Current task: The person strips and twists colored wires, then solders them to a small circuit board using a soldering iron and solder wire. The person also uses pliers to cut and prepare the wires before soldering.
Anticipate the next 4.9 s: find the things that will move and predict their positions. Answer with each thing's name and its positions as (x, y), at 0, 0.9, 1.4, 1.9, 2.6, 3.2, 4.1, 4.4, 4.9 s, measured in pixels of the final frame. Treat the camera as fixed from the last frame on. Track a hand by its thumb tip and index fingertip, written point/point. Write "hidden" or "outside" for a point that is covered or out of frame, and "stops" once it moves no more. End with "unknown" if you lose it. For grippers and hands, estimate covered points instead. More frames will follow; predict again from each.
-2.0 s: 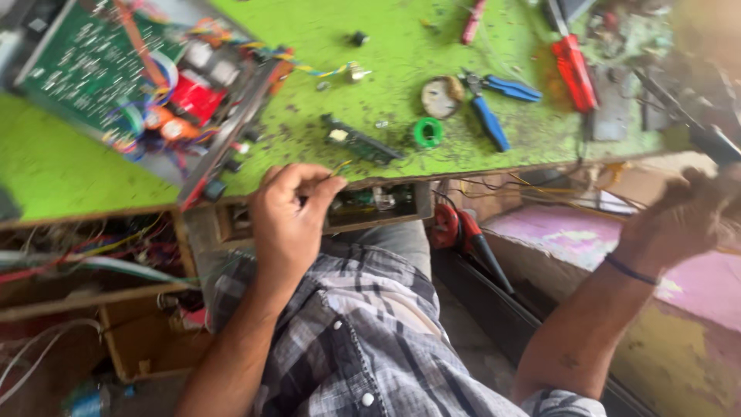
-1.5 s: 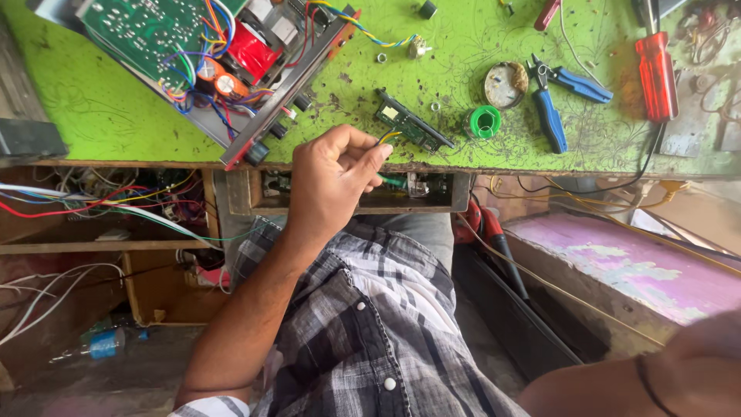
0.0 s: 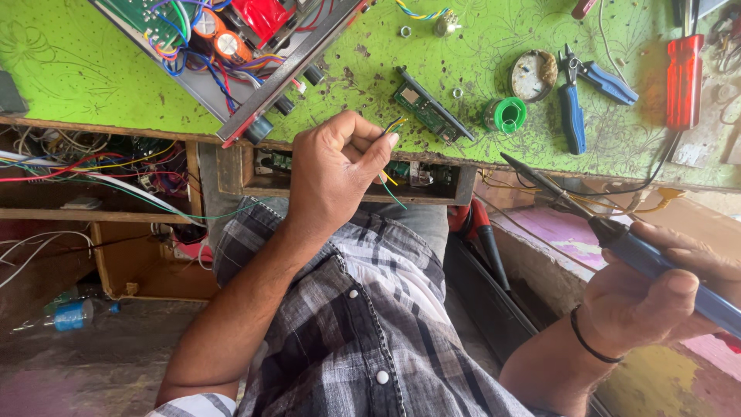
bunch of thin yellow, black and green wires: (388, 131) (417, 131) (420, 135) (395, 188) (398, 210) (399, 207) (405, 206) stops
blue-handled soldering iron: (625, 244) (584, 235) (570, 209) (581, 288) (554, 297) (565, 291) (569, 291) stops
left hand: (393, 136)/(380, 146) (416, 142)/(404, 132) (419, 146)/(407, 138) (397, 206)/(388, 209) (400, 228)/(380, 238) (403, 226)/(380, 235) (408, 224)/(383, 234) (408, 226)/(385, 233) (413, 225)/(392, 234)
right hand: (688, 276)/(693, 259) (651, 283)/(651, 248) (650, 262)/(627, 216) (648, 328)/(628, 312) (614, 363)/(616, 326) (620, 350)/(618, 316) (629, 353)/(624, 317) (634, 359)/(630, 316) (641, 363)/(636, 318)

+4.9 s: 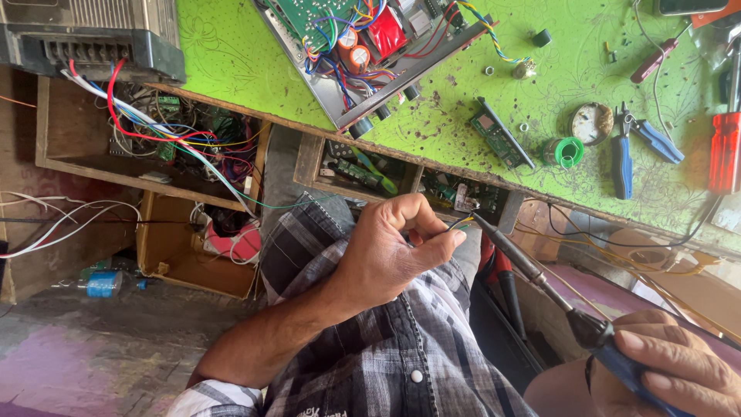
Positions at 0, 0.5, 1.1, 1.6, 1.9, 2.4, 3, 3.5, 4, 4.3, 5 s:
bunch of thin yellow, black and green wires: (459, 224) (461, 223) (461, 229) (460, 249) (422, 204) (448, 190) (485, 219) (488, 227) (495, 244) (495, 241) (455, 251)
blue-handled soldering iron: (594, 334) (601, 336) (581, 198) (591, 208) (678, 183) (681, 144) (555, 190) (545, 188) (569, 182) (566, 182) (722, 225)
round flux tin: (593, 123) (593, 123) (593, 123) (593, 123) (593, 123) (544, 168) (489, 217) (485, 217) (496, 218) (494, 219) (596, 236)
left hand: (461, 239)/(440, 245) (461, 240)/(441, 245) (459, 244)/(457, 237) (458, 260)/(458, 250) (424, 218)/(416, 214) (441, 202)/(435, 197) (480, 237)/(469, 227) (481, 247)/(472, 234) (485, 258)/(482, 263) (485, 254)/(482, 260) (447, 266)/(440, 263)
right hand: (658, 410)/(656, 367) (661, 407)/(657, 368) (502, 259)/(523, 238) (533, 242)/(536, 252) (613, 172)/(665, 147) (623, 127)/(678, 102) (465, 236)/(522, 201) (465, 239)/(514, 206) (485, 251)/(513, 227) (485, 256)/(512, 225) (565, 255)/(655, 231)

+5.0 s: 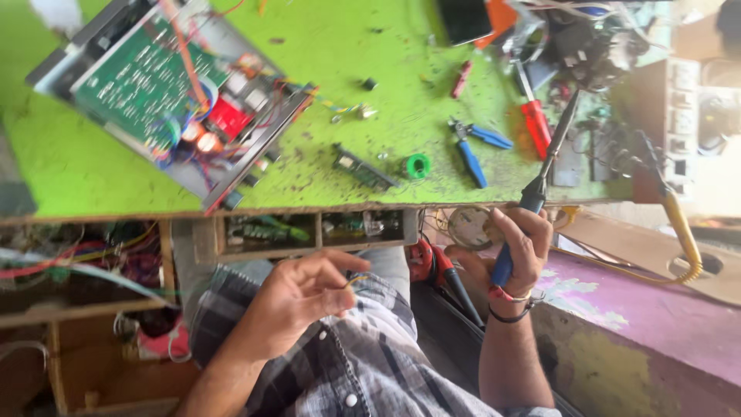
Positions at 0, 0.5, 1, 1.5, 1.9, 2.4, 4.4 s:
bunch of thin yellow, black and green wires: (354, 281) (339, 269) (316, 266) (319, 265) (311, 264) (309, 263) (359, 196)
blue-handled soldering iron: (534, 195) (555, 198) (566, 201) (699, 219) (702, 232) (654, 198) hidden
round flux tin: (469, 227) (504, 188) (459, 113) stops
left hand: (350, 298)/(346, 297) (337, 286)/(331, 283) (315, 284)/(313, 283) (321, 281)/(318, 279) (311, 279)/(310, 278) (306, 281)/(304, 280) (357, 203)/(340, 206)
right hand: (446, 253)/(496, 213) (473, 209)/(524, 177) (548, 197)/(549, 189) outside outside (664, 208)/(661, 197) unknown

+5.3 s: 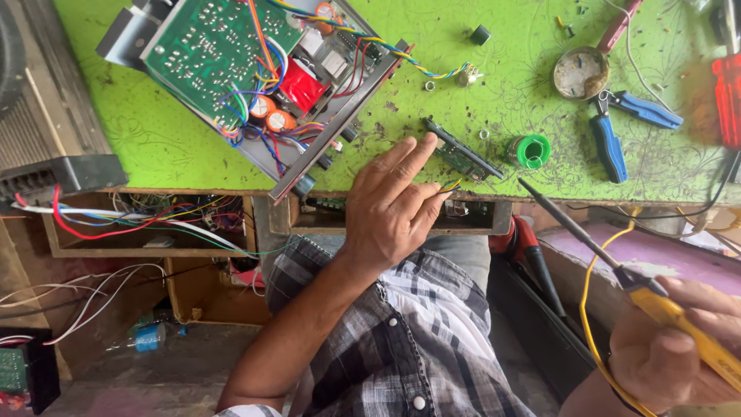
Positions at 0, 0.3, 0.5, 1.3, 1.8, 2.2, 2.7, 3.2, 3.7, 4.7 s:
bunch of thin yellow, black and green wires: (447, 188) (441, 185) (440, 183) (450, 177) (451, 184) (452, 173) (454, 172) stops
yellow-handled soldering iron: (643, 290) (647, 299) (668, 293) (665, 287) (682, 275) (638, 255) (598, 233) (666, 294) (624, 260) (618, 243)
left hand: (445, 193)/(429, 189) (442, 193)/(426, 195) (444, 193)/(428, 199) (451, 199)/(430, 198) (446, 198)/(411, 202) (444, 186)/(410, 188) (446, 183)/(418, 187) stops
right hand: (692, 337)/(699, 314) (692, 330)/(697, 314) (699, 320)/(710, 308) (688, 300)/(709, 295) (688, 287)/(714, 287) (659, 263)/(689, 268) (662, 240)/(659, 241) (705, 293)/(692, 289) (684, 287)/(664, 285) (663, 250)/(657, 265)

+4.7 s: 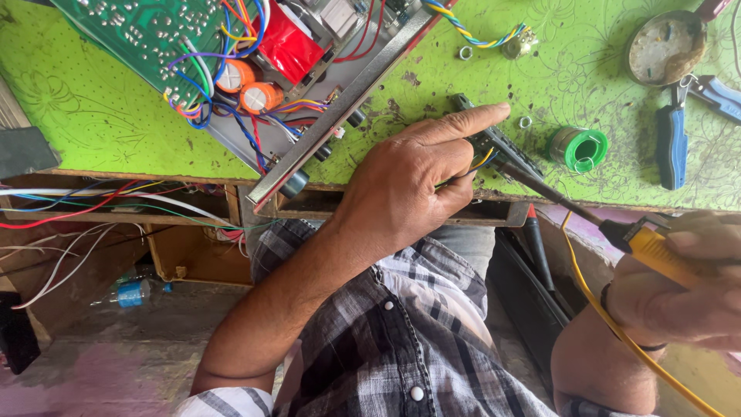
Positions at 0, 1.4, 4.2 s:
bunch of thin yellow, black and green wires: (480, 162) (483, 163) (428, 220)
yellow-handled soldering iron: (637, 239) (643, 236) (706, 364)
left hand: (468, 176)/(435, 180) (468, 178)/(434, 182) (429, 243)/(409, 231)
right hand: (683, 249)/(671, 262) (717, 255)/(681, 245) outside

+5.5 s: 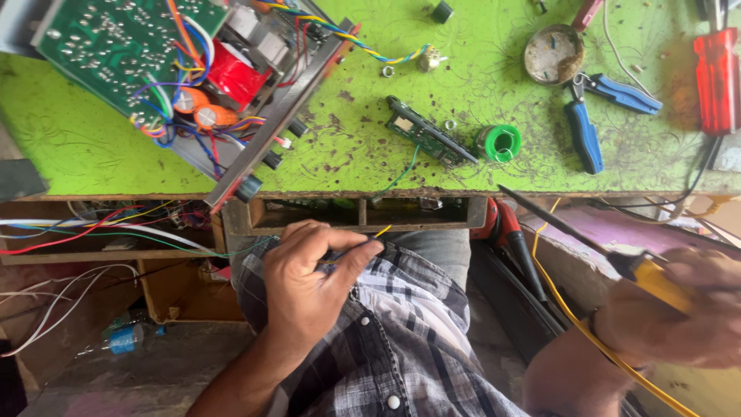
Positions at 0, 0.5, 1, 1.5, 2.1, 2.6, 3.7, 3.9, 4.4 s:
bunch of thin yellow, black and green wires: (377, 235) (421, 176) stops
yellow-handled soldering iron: (643, 272) (650, 287) (636, 282) (612, 269) (609, 262) (598, 254) (589, 242) stops
left hand: (378, 246)/(362, 238) (423, 188)/(402, 195) (417, 190)/(395, 194) (420, 184)/(396, 187) stops
right hand: (730, 321)/(688, 297) (709, 316)/(671, 298) (700, 301)/(666, 288) (686, 296)/(654, 285) (686, 288)/(652, 278) (682, 281)/(650, 272) (679, 268)/(647, 262) stops

